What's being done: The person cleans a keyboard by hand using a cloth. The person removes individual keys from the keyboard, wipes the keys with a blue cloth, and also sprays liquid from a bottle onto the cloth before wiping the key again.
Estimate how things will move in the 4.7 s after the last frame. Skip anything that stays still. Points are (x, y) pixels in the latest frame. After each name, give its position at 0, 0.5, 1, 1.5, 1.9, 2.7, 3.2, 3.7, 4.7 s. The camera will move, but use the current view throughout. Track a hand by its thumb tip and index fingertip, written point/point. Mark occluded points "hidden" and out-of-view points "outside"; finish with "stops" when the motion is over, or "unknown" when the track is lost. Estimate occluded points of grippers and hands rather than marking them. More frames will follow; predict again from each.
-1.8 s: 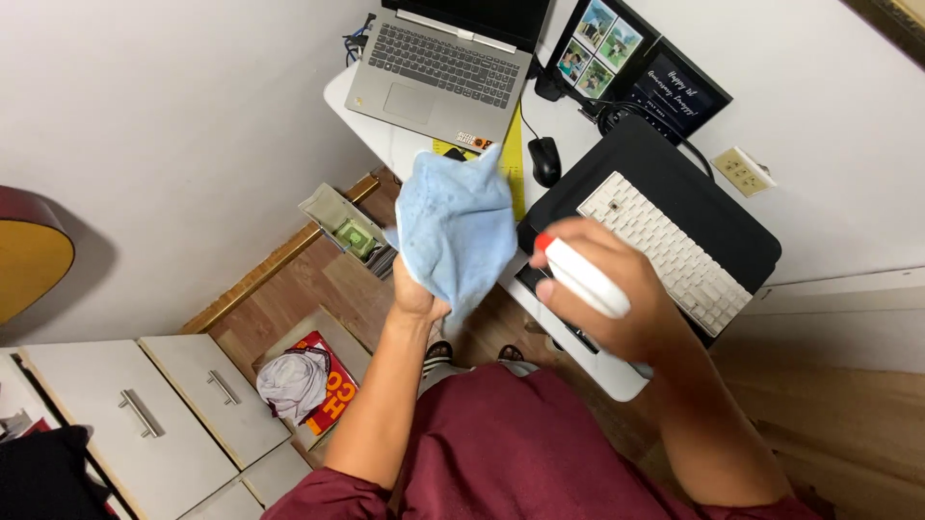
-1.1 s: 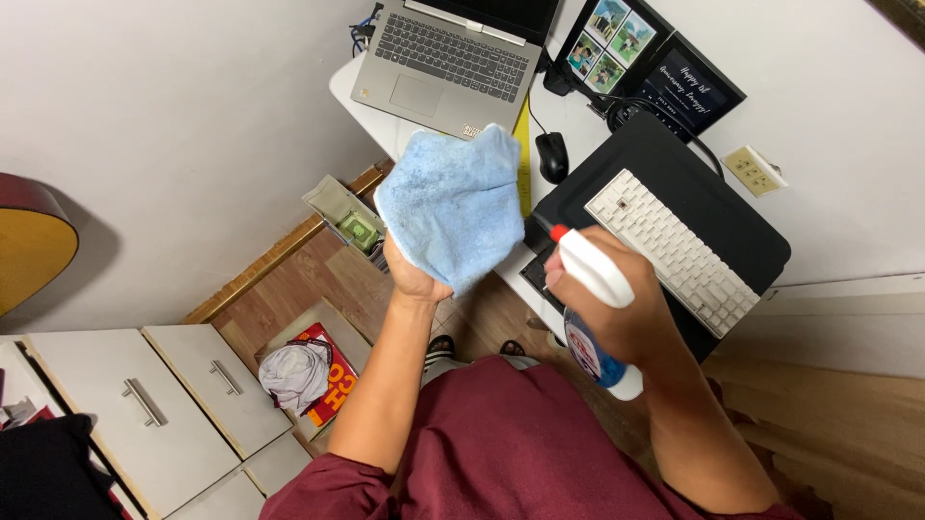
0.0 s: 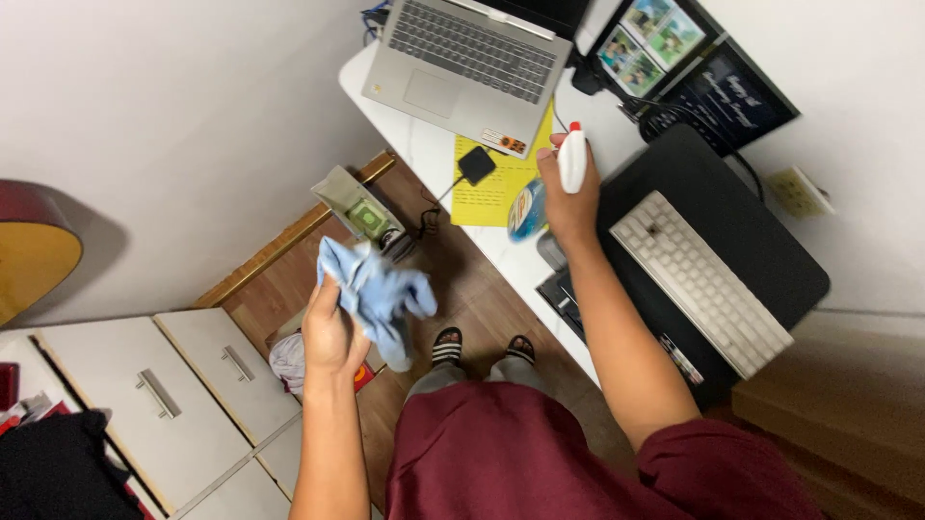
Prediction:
light blue cloth: (376, 293) (349, 294) (373, 264) (505, 297) (565, 323) (608, 284) (663, 278) (657, 316) (707, 338)
spray bottle with red nozzle: (549, 188) (529, 175) (545, 182) stops
white keycap: hidden hidden hidden hidden hidden (703, 252) (733, 304) (754, 335) (788, 366)
left hand: (332, 268)/(346, 268) (304, 269)/(343, 263) (326, 235)/(376, 205) (471, 251)/(504, 261) (546, 289)/(569, 293) (590, 254)/(613, 256) (667, 261)/(690, 270) (689, 307)/(699, 308) (722, 346)/(745, 332)
right hand: (544, 155)/(550, 144) (509, 154)/(533, 133) (526, 216)/(550, 197) (561, 279)/(542, 287) (632, 308)/(610, 310) (700, 264)/(713, 257) (727, 316)/(750, 302) (737, 340)/(763, 330) (775, 376)/(809, 361)

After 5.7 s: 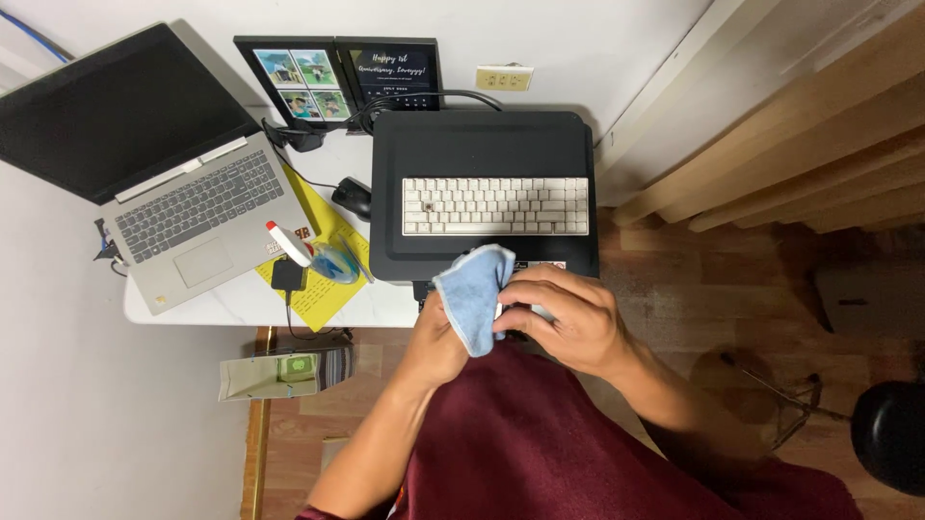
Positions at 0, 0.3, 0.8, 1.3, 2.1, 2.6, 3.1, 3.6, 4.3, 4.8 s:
light blue cloth: (473, 293) (480, 308) (481, 300) (472, 292) (483, 294) (489, 295) (485, 298) (477, 314) (460, 306) (419, 290)
white keycap: (499, 308) (500, 306) (503, 303) (496, 300) (510, 291) (518, 285) (518, 302) (505, 298) (489, 293) (451, 220)
left hand: (491, 309)/(502, 290) (488, 312)/(501, 284) (482, 305)/(498, 275) (476, 298)/(491, 273) (496, 307)/(508, 292) (499, 313)/(514, 288) (494, 305)/(503, 287) (491, 325)/(500, 304) (473, 314)/(476, 289) (381, 306)/(387, 300)
right hand: (498, 321)/(502, 293) (502, 325)/(505, 292) (509, 307)/(507, 290) (503, 310)/(499, 283) (524, 303)/(520, 278) (520, 307)/(519, 265) (515, 319)/(513, 281) (505, 333)/(506, 294) (486, 307)/(484, 278) (444, 221)/(444, 209)

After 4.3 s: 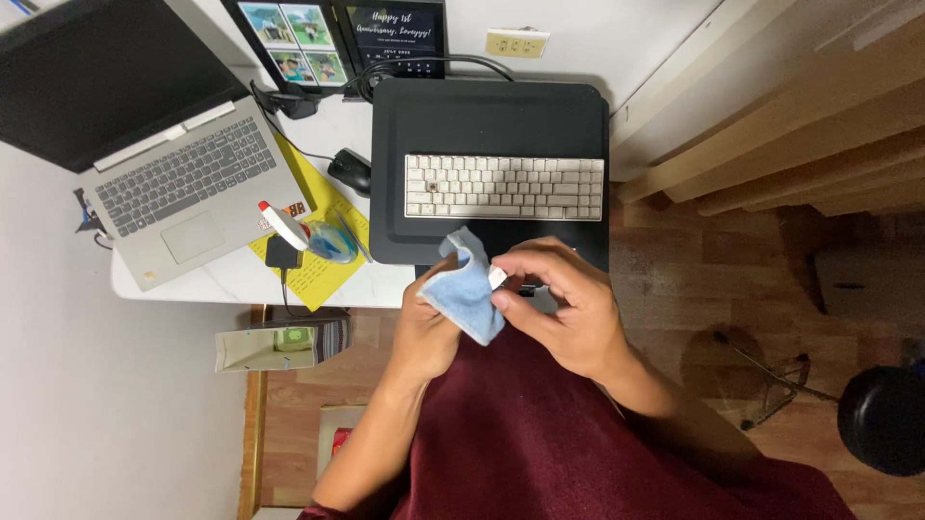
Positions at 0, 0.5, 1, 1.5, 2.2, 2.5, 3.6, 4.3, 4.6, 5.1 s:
light blue cloth: (464, 289) (418, 267) (408, 263) (405, 267) (405, 265) (403, 265) (462, 267) (477, 278) (463, 295) (475, 329)
white keycap: (496, 276) (451, 193) (434, 178) stops
white keycap: (444, 186) hidden hidden hidden (434, 181) (434, 179) hidden hidden (470, 297) (469, 324)
left hand: (478, 297)/(482, 271) (378, 282)/(384, 277) (360, 286)/(368, 276) (355, 285)/(363, 274) (358, 286)/(366, 278) (358, 290)/(367, 281) (464, 281)/(477, 254) (482, 299)/(493, 267) (446, 303)/(471, 255) (458, 328)/(479, 291)
right hand: (496, 295)/(496, 264) (446, 195)/(446, 182) (432, 183)/(429, 176) (431, 192)/(429, 185) (439, 187)/(438, 175) (438, 183)/(440, 175) (486, 274)/(481, 249) (498, 294)/(497, 269) (514, 242)/(494, 210) (508, 310)/(478, 299)

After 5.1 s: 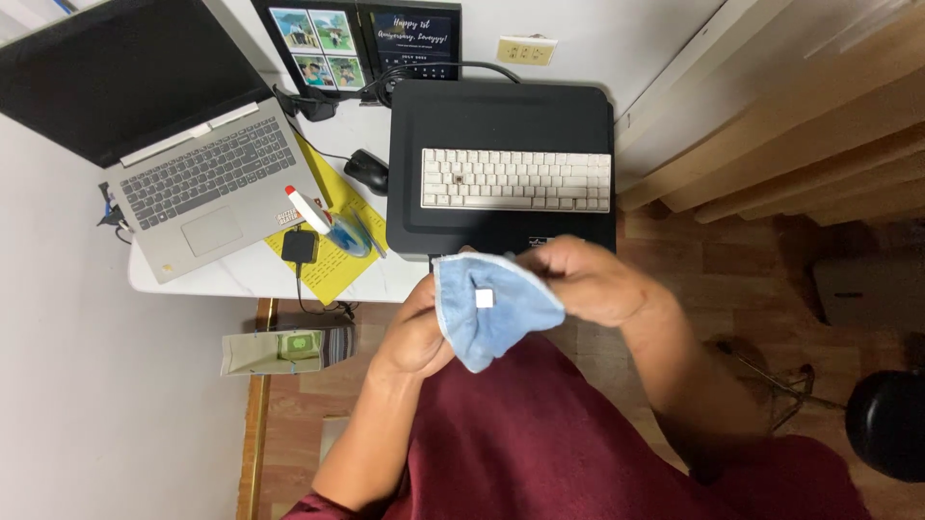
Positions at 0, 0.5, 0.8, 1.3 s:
light blue cloth: (488, 308) (499, 317) (510, 325) (512, 337)
white keycap: (484, 299) (510, 301) (520, 311) (520, 319)
left hand: (473, 306)/(493, 271) (504, 313)/(512, 308) (510, 316)/(525, 297) (509, 317)/(523, 300)
right hand: (521, 288)/(491, 280) (527, 296)/(506, 278) (535, 314)/(517, 298) (539, 329)/(521, 313)

